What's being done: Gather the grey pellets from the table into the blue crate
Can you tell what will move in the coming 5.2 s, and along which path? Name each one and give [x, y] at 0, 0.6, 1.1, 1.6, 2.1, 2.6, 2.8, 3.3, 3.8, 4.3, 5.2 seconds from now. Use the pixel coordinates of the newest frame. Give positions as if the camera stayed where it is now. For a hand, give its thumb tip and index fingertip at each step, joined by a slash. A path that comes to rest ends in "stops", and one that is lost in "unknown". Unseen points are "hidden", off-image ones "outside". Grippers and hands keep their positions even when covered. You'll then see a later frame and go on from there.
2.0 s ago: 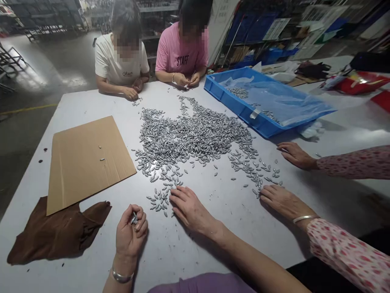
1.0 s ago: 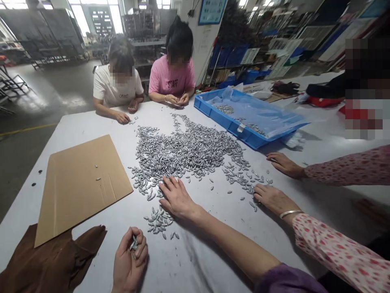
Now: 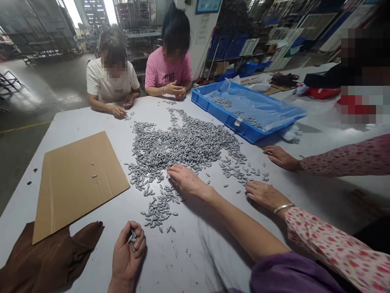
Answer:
first handful of grey pellets: [132, 237] [133, 237] [132, 236] [131, 238] [117, 240] [118, 239] [118, 239] [119, 239] [122, 239] [140, 247] [165, 270]
left hand: [133, 224]/[133, 229] [133, 223]/[134, 230] [133, 223]/[134, 229] [131, 225]/[132, 231] [115, 226]/[117, 231] [116, 226]/[119, 231] [117, 226]/[119, 231] [118, 226]/[118, 231] [123, 227]/[123, 231] unknown
right hand: [175, 179]/[165, 175] [172, 195]/[165, 191] [171, 226]/[161, 213] [178, 228]/[171, 211] [162, 247]/[156, 200] [156, 267]/[141, 215] [145, 260]/[135, 218] [138, 231]/[139, 226] [140, 227]/[143, 223] [143, 248]/[146, 246] [165, 220]/[163, 200]

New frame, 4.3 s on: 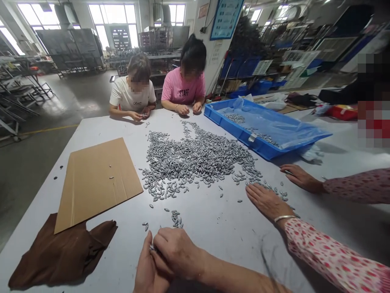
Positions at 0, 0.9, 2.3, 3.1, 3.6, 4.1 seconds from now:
first handful of grey pellets: [152, 248] [177, 276] [164, 263] [143, 244] [144, 242] [149, 245]
right hand: [155, 249]/[158, 249] [177, 226]/[176, 206] [148, 214]/[151, 210] [157, 227]/[156, 232] [168, 223]/[166, 226] [169, 216]/[167, 213]

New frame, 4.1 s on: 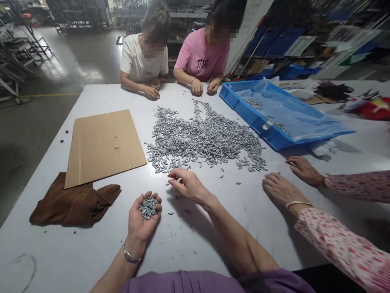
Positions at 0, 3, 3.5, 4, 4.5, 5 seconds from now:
first handful of grey pellets: [148, 207] [243, 122] hidden hidden hidden hidden
right hand: [169, 185]/[167, 183] [262, 110]/[253, 109] [329, 104]/[321, 99] [314, 118]/[289, 114] [191, 212]/[190, 213] [178, 195]/[175, 189]

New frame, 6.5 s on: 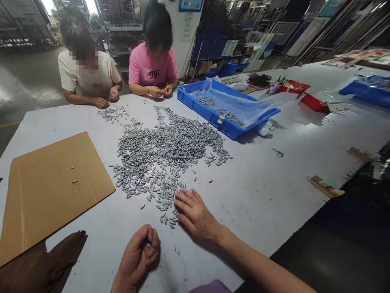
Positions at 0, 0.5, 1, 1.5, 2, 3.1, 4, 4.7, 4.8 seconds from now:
second handful of grey pellets: [169, 203] [175, 203] [173, 209] [173, 208] [166, 209] [171, 216] [169, 214] [171, 216] [169, 218]
left hand: [148, 228]/[150, 241] [141, 229]/[143, 246] [135, 227]/[135, 245] [135, 228]/[135, 247] [131, 228]/[130, 246] [132, 227]/[131, 241] [133, 227]/[132, 240] [119, 229]/[116, 243] [115, 229]/[112, 242]
right hand: [179, 215]/[172, 202] [164, 252]/[155, 234] [192, 222]/[182, 212] [175, 245]/[166, 230] [179, 216]/[171, 202] [191, 212]/[184, 207] [182, 199]/[176, 191] [184, 216]/[187, 191] [178, 223]/[180, 195]

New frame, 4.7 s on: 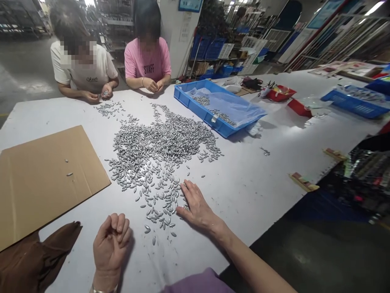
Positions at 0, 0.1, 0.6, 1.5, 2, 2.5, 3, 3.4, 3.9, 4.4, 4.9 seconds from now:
second handful of grey pellets: [165, 208] [162, 210] [161, 214] [151, 214] [148, 214] [166, 204] [162, 207] [160, 209] [145, 225] [137, 229] [130, 227]
left hand: [114, 219]/[111, 232] [110, 219]/[107, 231] [93, 224]/[90, 235] [104, 220]/[102, 233] [111, 219]/[110, 232] [132, 220]/[133, 227] [133, 224]/[140, 210] [133, 223]/[139, 209] [131, 223]/[136, 210] [129, 223]/[133, 211] [121, 221]/[124, 210]
right hand: [177, 208]/[180, 185] [171, 215]/[173, 189] outside/[121, 265] [144, 239]/[150, 197] [145, 213]/[147, 214] [157, 191]/[160, 196] [159, 195]/[156, 190] [162, 192]/[154, 191] [152, 213]/[135, 210] [162, 201]/[159, 192] [159, 222]/[155, 212]

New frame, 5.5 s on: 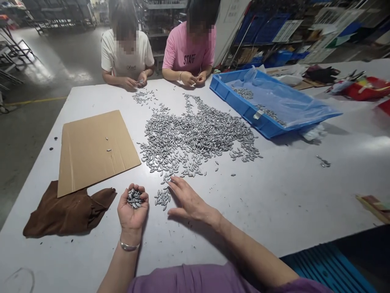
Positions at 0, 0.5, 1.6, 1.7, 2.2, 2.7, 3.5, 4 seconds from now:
second handful of grey pellets: [135, 198] [134, 199] [145, 201] [146, 202] [136, 199] stops
left hand: [130, 190]/[130, 187] [129, 190]/[130, 187] [145, 196]/[144, 193] [141, 193]/[142, 191] [130, 191]/[132, 188] [134, 193]/[135, 184] stops
right hand: [169, 212]/[167, 185] [151, 214]/[151, 200] [138, 206]/[144, 203] [154, 194]/[156, 193] [176, 211]/[173, 208] [175, 208]/[172, 214] [176, 208]/[173, 213] [163, 218]/[162, 217]

